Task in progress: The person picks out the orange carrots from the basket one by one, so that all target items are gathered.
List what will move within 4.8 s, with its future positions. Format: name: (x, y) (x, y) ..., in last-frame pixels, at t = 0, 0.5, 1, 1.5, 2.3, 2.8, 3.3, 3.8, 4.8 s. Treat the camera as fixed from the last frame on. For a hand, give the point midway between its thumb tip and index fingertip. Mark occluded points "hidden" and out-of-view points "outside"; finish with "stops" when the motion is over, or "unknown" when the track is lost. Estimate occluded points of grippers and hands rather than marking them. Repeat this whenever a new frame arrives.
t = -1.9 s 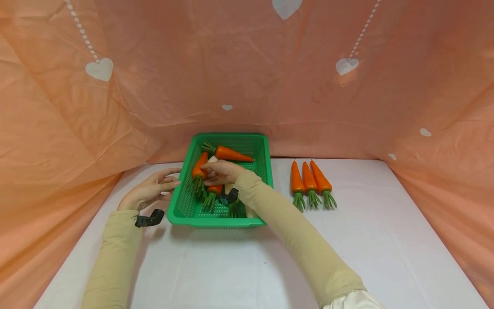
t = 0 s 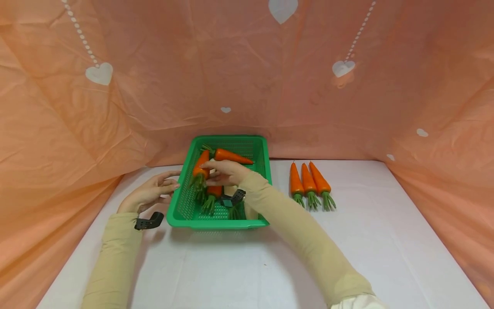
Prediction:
orange carrot: (201, 167) (215, 159) (256, 160) (307, 167) (344, 178) (336, 182) (331, 180) stops
right hand: (199, 167) (214, 163) (259, 163) (310, 170) (347, 185) (341, 187) (336, 183) (337, 185) (324, 145)

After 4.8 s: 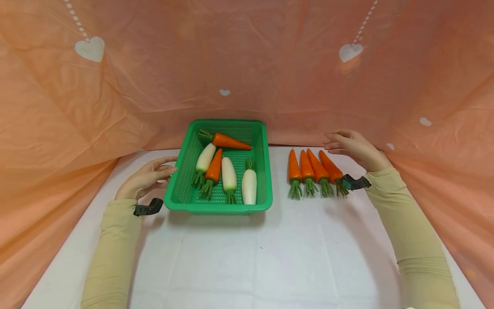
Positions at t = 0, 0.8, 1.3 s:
right hand: (324, 134) (243, 127) (224, 134)

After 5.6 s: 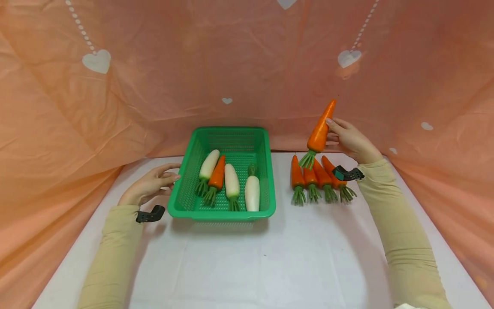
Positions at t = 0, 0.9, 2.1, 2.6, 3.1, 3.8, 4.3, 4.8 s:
orange carrot: (321, 131) (367, 154) (349, 171) (350, 173) (349, 174) (345, 172) stops
right hand: (322, 119) (365, 143) (346, 165) (348, 168) (353, 176) (351, 172) (348, 152) (304, 135)

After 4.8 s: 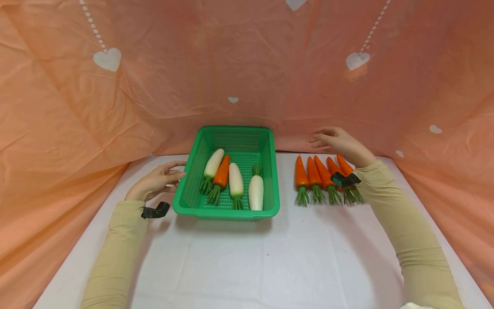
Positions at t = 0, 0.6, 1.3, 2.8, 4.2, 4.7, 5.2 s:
orange carrot: (222, 173) (222, 173) (222, 173) (221, 175) (219, 173) (223, 152) (264, 133)
right hand: (309, 135) (243, 144) (218, 162) (217, 165) (212, 177) (219, 154) (264, 132)

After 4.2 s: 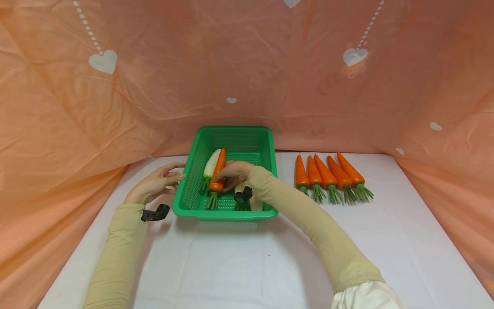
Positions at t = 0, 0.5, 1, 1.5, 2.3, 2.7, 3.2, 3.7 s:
orange carrot: (218, 173) (222, 153) (263, 133) (335, 123) (378, 151) (375, 165) (368, 173) (363, 170)
right hand: (211, 178) (217, 154) (262, 131) (334, 124) (379, 153) (375, 167) (369, 174) (368, 168)

